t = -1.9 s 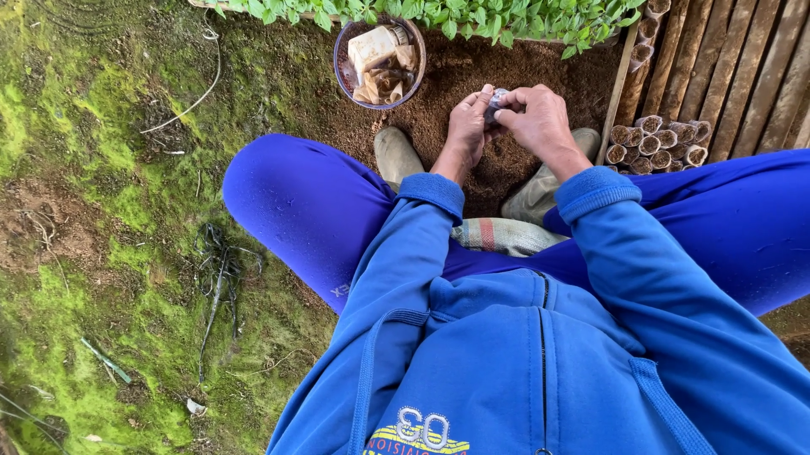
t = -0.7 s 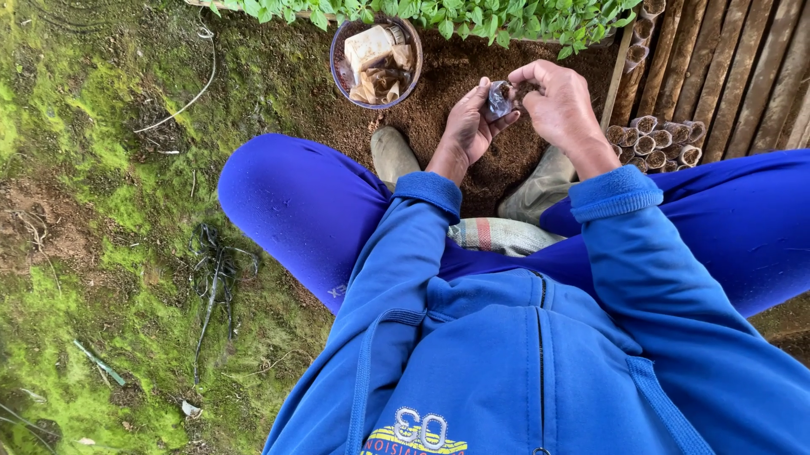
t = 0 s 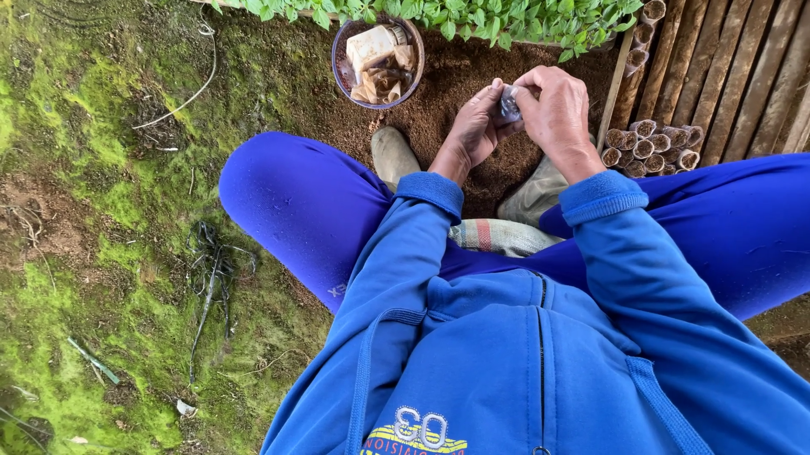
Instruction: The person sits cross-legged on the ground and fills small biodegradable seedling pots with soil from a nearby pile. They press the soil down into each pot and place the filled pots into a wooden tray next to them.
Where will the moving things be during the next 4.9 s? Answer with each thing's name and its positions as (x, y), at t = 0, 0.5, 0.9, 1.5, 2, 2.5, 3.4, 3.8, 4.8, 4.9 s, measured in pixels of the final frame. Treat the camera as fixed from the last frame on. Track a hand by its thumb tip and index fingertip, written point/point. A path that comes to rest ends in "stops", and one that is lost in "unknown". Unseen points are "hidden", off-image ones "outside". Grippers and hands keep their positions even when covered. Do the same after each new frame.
small translucent seedling pot: (509, 104) (506, 100) (504, 99) (498, 105) (487, 112) (493, 110) (506, 98) stops
left hand: (497, 81)/(511, 89) (491, 78)/(509, 83) (491, 80)/(509, 80) (487, 82)/(504, 86) (478, 90)/(491, 100) (488, 86)/(500, 96) (494, 73)/(511, 83) stops
right hand: (519, 91)/(522, 95) (529, 95)/(524, 101) (518, 121)/(507, 110) (546, 85)/(533, 76) (508, 115)/(528, 87) (498, 123)/(496, 133) (547, 92)/(537, 77) (538, 99)/(529, 88) (537, 102)/(525, 76) (538, 101)/(526, 73)

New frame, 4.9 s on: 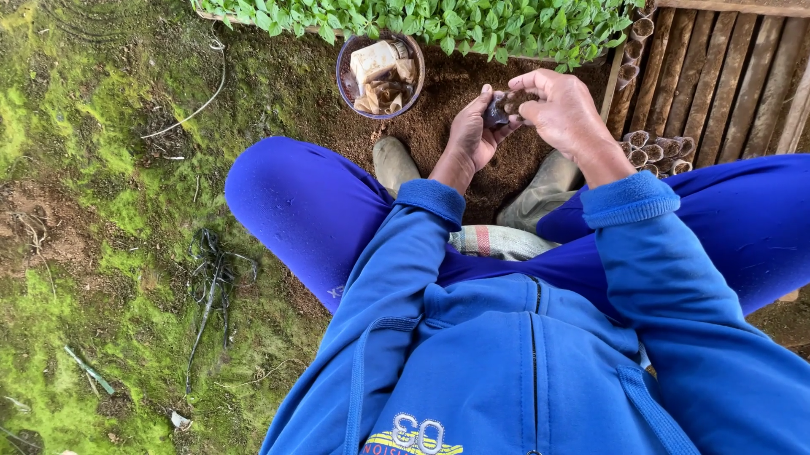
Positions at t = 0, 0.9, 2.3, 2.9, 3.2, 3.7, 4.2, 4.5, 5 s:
small translucent seedling pot: (496, 111) (496, 106) (504, 105) (502, 108) (500, 107) (495, 111) (474, 111) stops
left hand: (485, 86)/(504, 93) (481, 87)/(497, 86) (486, 88)/(508, 87) (487, 86)/(509, 88) (485, 86)/(506, 87) (475, 89)/(498, 89) (461, 85)/(479, 90) stops
right hand: (525, 112)/(513, 86) (502, 123)/(504, 113) (509, 117)/(519, 111) (505, 121)/(508, 96) (504, 126)/(506, 103) (541, 93)/(529, 86) (502, 133)/(515, 115) (490, 122)/(494, 100) (493, 153)/(495, 146)

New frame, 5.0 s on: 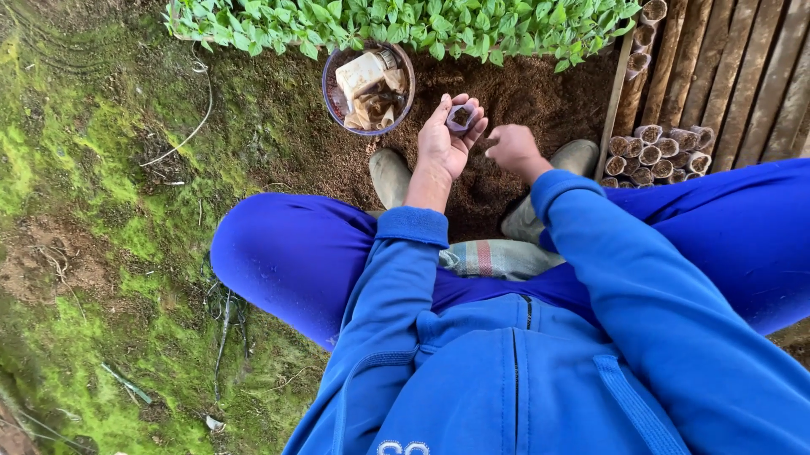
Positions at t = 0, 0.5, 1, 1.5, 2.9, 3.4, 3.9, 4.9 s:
small translucent seedling pot: (459, 119) (472, 115) (482, 118) (489, 122) stops
left hand: (442, 96)/(462, 97) (455, 91)/(477, 95) (456, 90)/(487, 96) (467, 91)/(498, 106) (466, 92)/(495, 98) stops
right hand: (488, 154)/(490, 145) (526, 117)/(517, 110) (517, 118)/(505, 104) (513, 129)/(494, 116) (505, 142)/(505, 133) (494, 143)/(491, 135) (497, 146)/(489, 130) (491, 140)/(485, 126)

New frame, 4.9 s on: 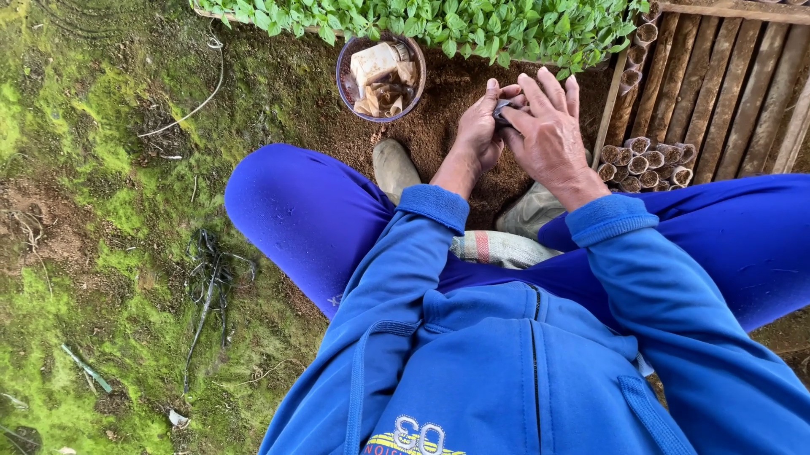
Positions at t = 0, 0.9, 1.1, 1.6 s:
small translucent seedling pot: (504, 112) (492, 110) (475, 108) (470, 116)
left hand: (490, 82)/(514, 90) (467, 86)/(493, 88) (454, 92)/(478, 88) (449, 99)/(473, 96)
right hand: (508, 125)/(504, 112) (535, 106)/(521, 100) (532, 123)/(527, 111) (497, 143)/(508, 118)

